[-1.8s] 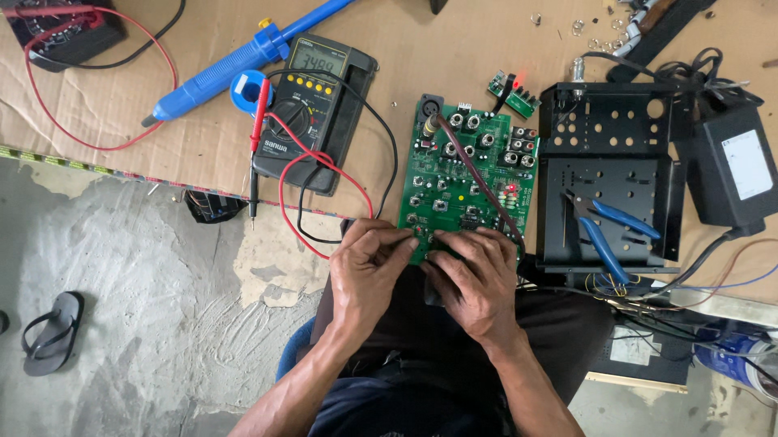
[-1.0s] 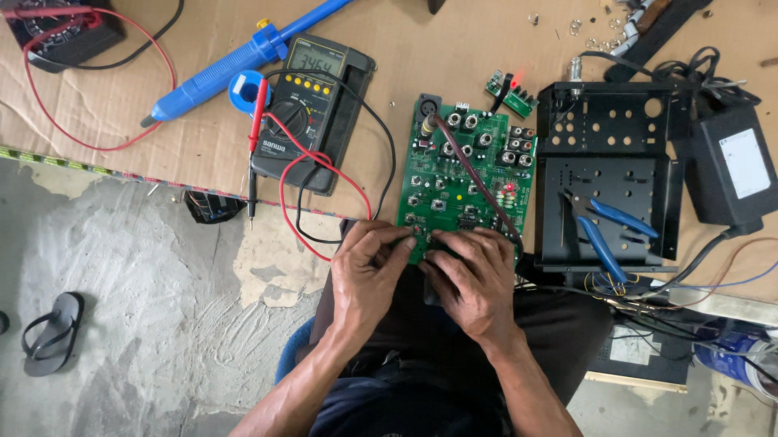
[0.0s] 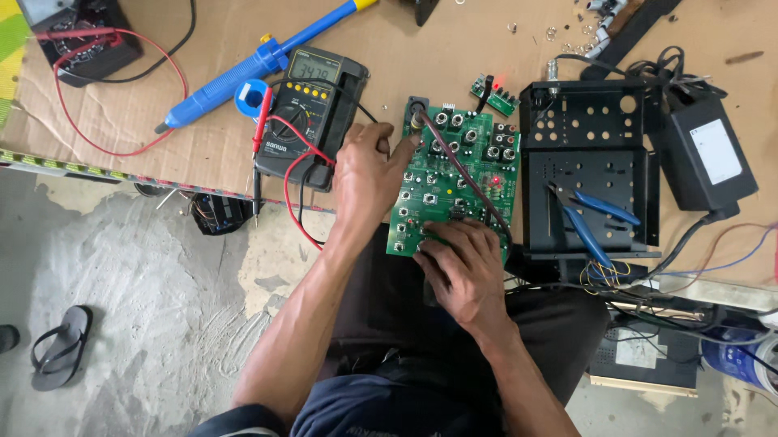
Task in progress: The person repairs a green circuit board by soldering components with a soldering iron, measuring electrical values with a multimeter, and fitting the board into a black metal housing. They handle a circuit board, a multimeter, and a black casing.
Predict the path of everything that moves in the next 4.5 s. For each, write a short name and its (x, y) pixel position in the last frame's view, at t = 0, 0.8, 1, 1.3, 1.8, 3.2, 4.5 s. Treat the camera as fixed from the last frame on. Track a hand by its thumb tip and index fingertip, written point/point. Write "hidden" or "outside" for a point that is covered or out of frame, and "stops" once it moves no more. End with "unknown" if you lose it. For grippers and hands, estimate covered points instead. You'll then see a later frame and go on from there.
left hand: (412, 143)/(392, 137) (418, 146)/(402, 142) (419, 146)/(401, 142) (419, 144)/(402, 141) (420, 145)/(401, 142) (421, 142)/(400, 141) (428, 159)/(397, 139)
right hand: (409, 253)/(418, 245) (412, 253)/(419, 247) (412, 254)/(419, 247) (411, 252)/(418, 246) (412, 252)/(419, 248) (410, 252)/(418, 247) (421, 263)/(453, 222)

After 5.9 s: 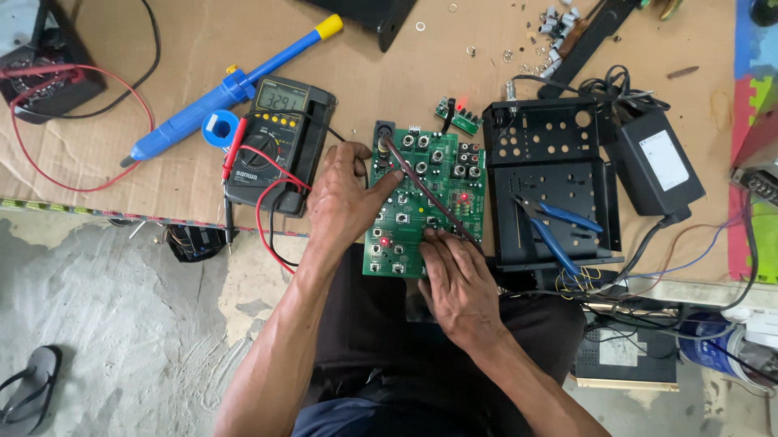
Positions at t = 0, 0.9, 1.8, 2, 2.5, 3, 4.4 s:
left hand: (400, 178)/(367, 159) (465, 236)/(469, 197) (461, 236)/(466, 206) (460, 237)/(466, 206) (463, 240)/(468, 207) (459, 236)/(464, 205) (466, 240)/(466, 205)
right hand: (417, 272)/(420, 243) (442, 346)/(453, 326) (501, 268)/(520, 229) (477, 259)/(490, 215) (473, 260)/(479, 208) (470, 262)/(480, 206) (469, 266)/(481, 204)

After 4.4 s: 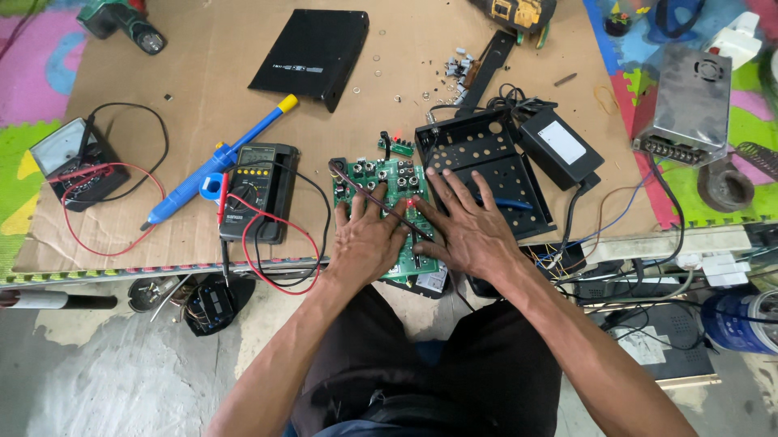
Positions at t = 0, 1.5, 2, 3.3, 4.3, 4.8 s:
left hand: (405, 228)/(404, 205) (410, 230)/(404, 205) (410, 231)/(404, 206) (408, 233)/(404, 208) (406, 231)/(401, 206) (391, 237)/(399, 207)
right hand: (409, 247)/(412, 199) (412, 247)/(415, 203) (409, 251)/(413, 202) (410, 249)/(414, 199) (437, 271)/(447, 222) (431, 285)/(436, 242)

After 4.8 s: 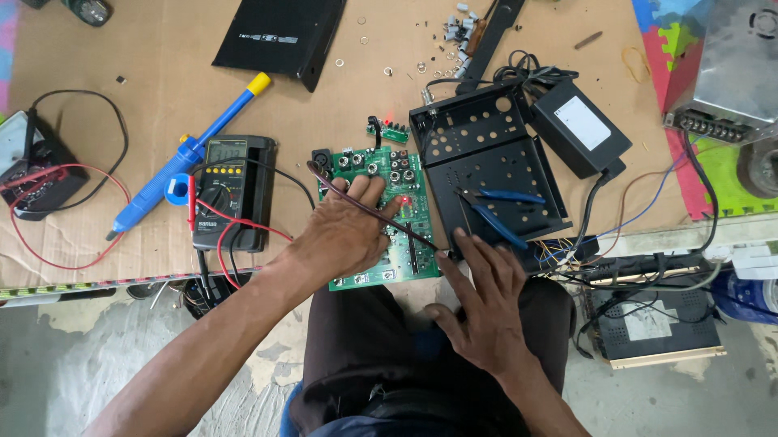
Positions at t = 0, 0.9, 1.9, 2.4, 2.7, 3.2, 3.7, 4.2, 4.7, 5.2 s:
left hand: (385, 239)/(393, 203) (381, 240)/(395, 201) (338, 247)/(359, 225) (315, 225)/(308, 207) (310, 219)/(306, 204) (310, 203)/(305, 207) (305, 213)/(291, 197) (389, 225)/(397, 198) (390, 215)/(399, 196) (390, 214)/(399, 194)
right hand: (430, 308)/(436, 256) (437, 363)/(439, 329) (420, 290)/(447, 217) (393, 246)/(372, 185) (396, 249)/(374, 187) (398, 242)/(373, 180) (457, 263)/(467, 213) (496, 369)/(502, 336) (494, 351)/(500, 327) (492, 343)/(495, 320)

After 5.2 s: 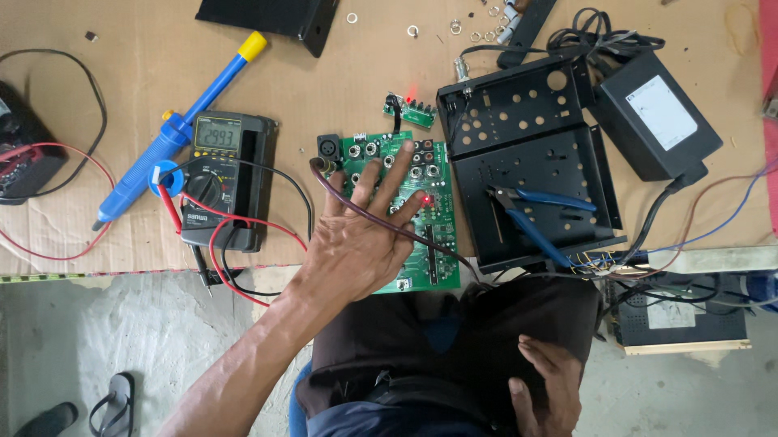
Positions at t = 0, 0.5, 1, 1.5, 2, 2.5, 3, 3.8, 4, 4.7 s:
left hand: (408, 225)/(420, 200) (408, 237)/(416, 199) (400, 249)/(412, 204) (409, 240)/(420, 200) (410, 236)/(423, 199) (407, 241)/(423, 206) (411, 240)/(426, 206) (408, 214)/(426, 163) (410, 212)/(427, 113) (408, 217)/(419, 90)
right hand: (517, 375)/(522, 345) (444, 285)/(466, 199) (428, 276)/(440, 191) (423, 275)/(437, 190) (419, 271)/(434, 196) (417, 268)/(438, 192) (418, 272)/(437, 196) (437, 371)/(454, 308) (447, 418)/(450, 374) (461, 416)/(457, 391)

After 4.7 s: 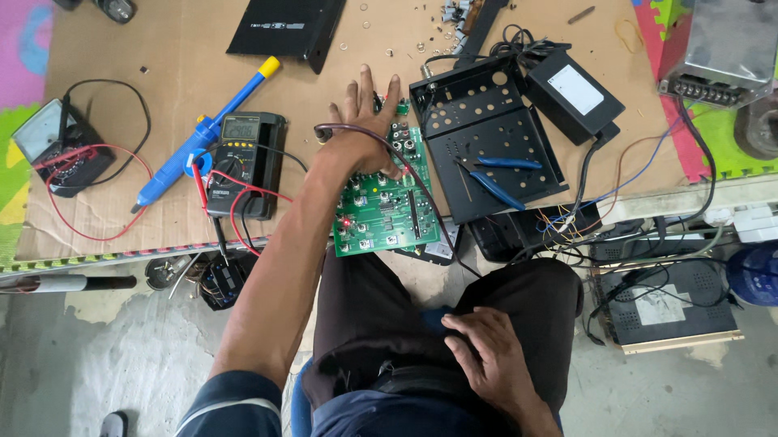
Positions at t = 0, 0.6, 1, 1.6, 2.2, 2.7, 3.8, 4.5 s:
left hand: (394, 180)/(396, 78) (380, 168)/(382, 122) (323, 220)/(323, 191) (321, 283)/(331, 265) (354, 310)/(364, 296) (350, 304)/(360, 289) (353, 308)/(361, 293) (402, 200)/(395, 170)
right hand: (449, 339)/(444, 320) (355, 225)/(384, 178) (348, 203)/(388, 177) (346, 206)/(389, 167) (347, 204)/(388, 167) (345, 217)/(378, 175) (400, 214)/(408, 147) (402, 216)/(413, 153)

